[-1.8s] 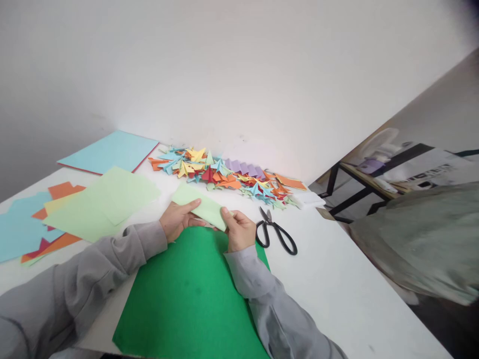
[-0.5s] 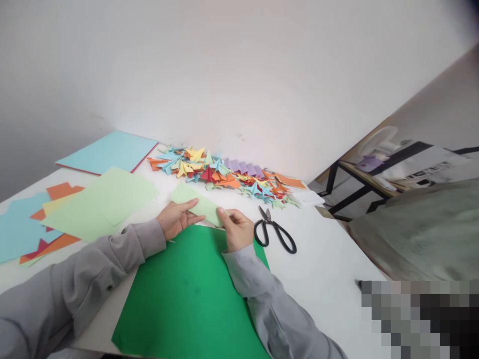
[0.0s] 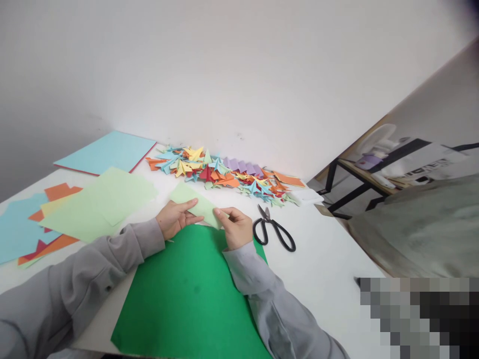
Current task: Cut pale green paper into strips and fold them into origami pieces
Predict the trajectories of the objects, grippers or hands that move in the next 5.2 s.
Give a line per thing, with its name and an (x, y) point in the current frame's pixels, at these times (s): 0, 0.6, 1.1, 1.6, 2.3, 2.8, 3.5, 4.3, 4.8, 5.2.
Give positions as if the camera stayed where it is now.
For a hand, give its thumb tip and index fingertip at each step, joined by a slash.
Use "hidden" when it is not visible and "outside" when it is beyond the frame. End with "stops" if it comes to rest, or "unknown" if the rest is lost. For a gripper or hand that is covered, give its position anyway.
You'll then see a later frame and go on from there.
creased pale green paper strip: (198, 204) (200, 211) (204, 209) (206, 207) (204, 206) (206, 205) (208, 201) (213, 196) (200, 188) (201, 188)
left hand: (199, 201)/(202, 196) (204, 207)/(204, 202) (207, 209)/(211, 215) (210, 212)/(211, 221) (215, 221)/(212, 229) (218, 226)/(214, 234) (219, 228)/(212, 236) (221, 229)/(217, 230) (215, 207)/(211, 211) (211, 197)/(207, 211)
right hand: (215, 209)/(215, 212) (208, 215)/(213, 221) (212, 213)/(216, 219) (214, 211)/(217, 218) (213, 211)/(216, 217) (214, 209)/(216, 217) (216, 207)/(218, 214) (221, 202)/(222, 210) (212, 206)/(213, 207) (208, 206)/(211, 215)

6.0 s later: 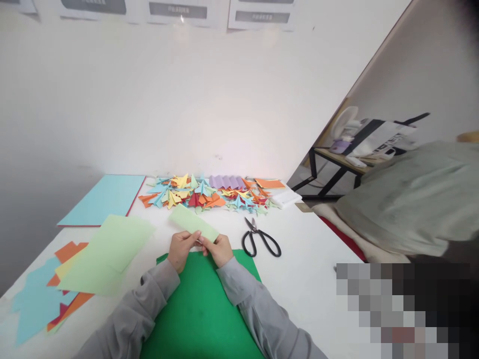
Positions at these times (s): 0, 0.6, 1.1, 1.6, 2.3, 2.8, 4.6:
creased pale green paper strip: (195, 224) (193, 226) (195, 224) (193, 229) (190, 242) (189, 241) (184, 240)
left hand: (201, 231)/(199, 245) (192, 228)/(192, 241) (193, 229)/(193, 238) (190, 225)/(191, 229) (178, 222)/(178, 224) (172, 219)/(174, 222) unknown
right hand: (199, 236)/(202, 249) (193, 240)/(197, 252) (196, 239)/(198, 251) (190, 245)/(191, 261) (186, 260)/(187, 278) (186, 259)/(188, 277) (190, 252)/(189, 265)

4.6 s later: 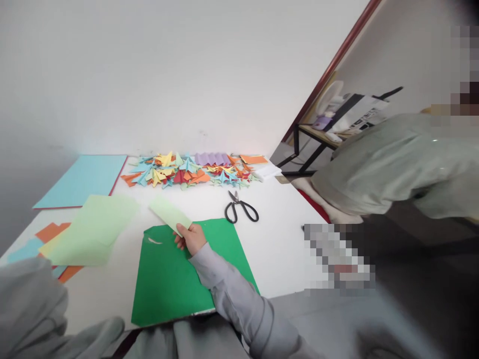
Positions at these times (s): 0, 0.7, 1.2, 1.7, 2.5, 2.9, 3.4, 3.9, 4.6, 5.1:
creased pale green paper strip: (171, 214) (172, 216) (172, 215) (180, 203) (182, 215) (180, 223) (192, 199) (186, 207) stops
right hand: (178, 224)/(177, 235) (177, 223)/(177, 235) (177, 224)/(177, 236) (184, 216)/(180, 227) (176, 227)/(179, 240) (175, 236)/(179, 252) (210, 199)/(213, 212) (187, 207)/(195, 222) (205, 195)/(209, 208) (207, 195)/(207, 209)

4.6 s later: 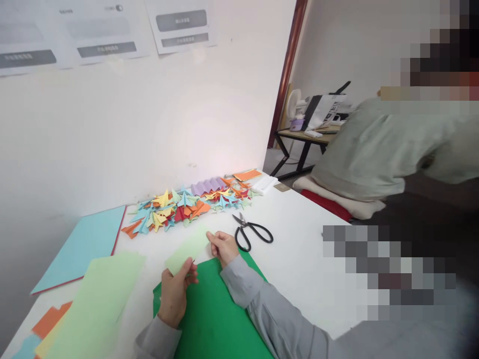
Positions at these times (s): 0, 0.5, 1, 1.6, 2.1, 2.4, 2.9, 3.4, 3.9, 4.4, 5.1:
creased pale green paper strip: (191, 251) (193, 249) (186, 252) (183, 247) (189, 245) (181, 245) (186, 246) (191, 241) (194, 246) (208, 255) (210, 273)
right hand: (207, 231)/(215, 244) (208, 231)/(213, 246) (192, 251)/(199, 263) (192, 255)/(197, 265) (192, 259)/(196, 268) (195, 262)/(201, 269) (190, 258)/(195, 269) (192, 259)/(195, 263) (190, 260)/(192, 264) (194, 259)/(195, 255) (207, 240)/(209, 240)

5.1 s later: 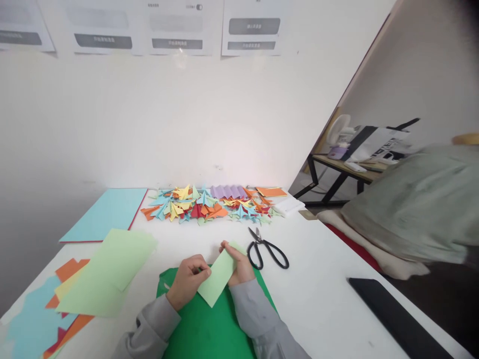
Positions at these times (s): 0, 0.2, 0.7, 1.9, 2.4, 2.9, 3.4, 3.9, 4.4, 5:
creased pale green paper strip: (220, 274) (219, 275) (216, 270) (199, 246) (206, 248) (204, 248) (202, 248) (202, 250) (205, 245) (206, 243)
left hand: (213, 268)/(210, 278) (212, 268)/(209, 278) (211, 266)/(209, 275) (202, 256)/(199, 261) (204, 257)/(202, 256) (207, 259)/(203, 259) (202, 261)/(199, 263) (199, 260)/(195, 263) (195, 250)/(195, 257) (184, 240)/(190, 252)
right hand: (223, 242)/(224, 243) (228, 241)/(229, 241) (236, 236)/(235, 238) (221, 245)/(222, 248) (226, 244)/(225, 243) (212, 251)/(217, 258) (224, 246)/(228, 250) (232, 239)/(230, 244) (221, 245)/(225, 250) (222, 245)/(225, 245)

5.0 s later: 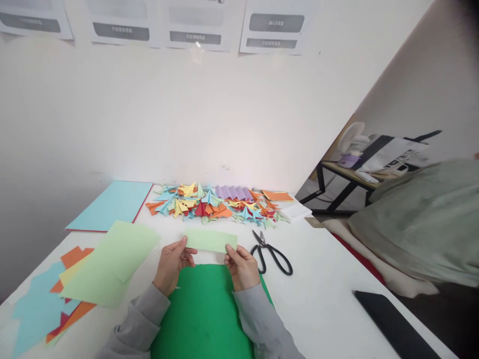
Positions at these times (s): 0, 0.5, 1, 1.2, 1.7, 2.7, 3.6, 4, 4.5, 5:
creased pale green paper strip: (210, 241) (200, 248) (193, 244) (188, 250) (188, 248) (208, 262) (212, 270) (211, 255) (210, 261) (209, 263)
left hand: (188, 237)/(193, 249) (192, 240)/(188, 231) (189, 238)/(196, 234) (187, 237)/(194, 238) (182, 236)/(192, 241) (212, 264)/(208, 247) (209, 261)/(210, 245) (206, 239)/(204, 228) (201, 241)/(205, 242) (201, 242)/(207, 238)
right hand: (226, 245)/(228, 245) (205, 263)/(207, 259) (198, 274)/(201, 269) (197, 277)/(199, 272) (196, 277)/(199, 273) (211, 257)/(208, 256) (222, 245)/(220, 245) (218, 238)/(216, 238) (218, 243)/(213, 236) (221, 244)/(215, 234)

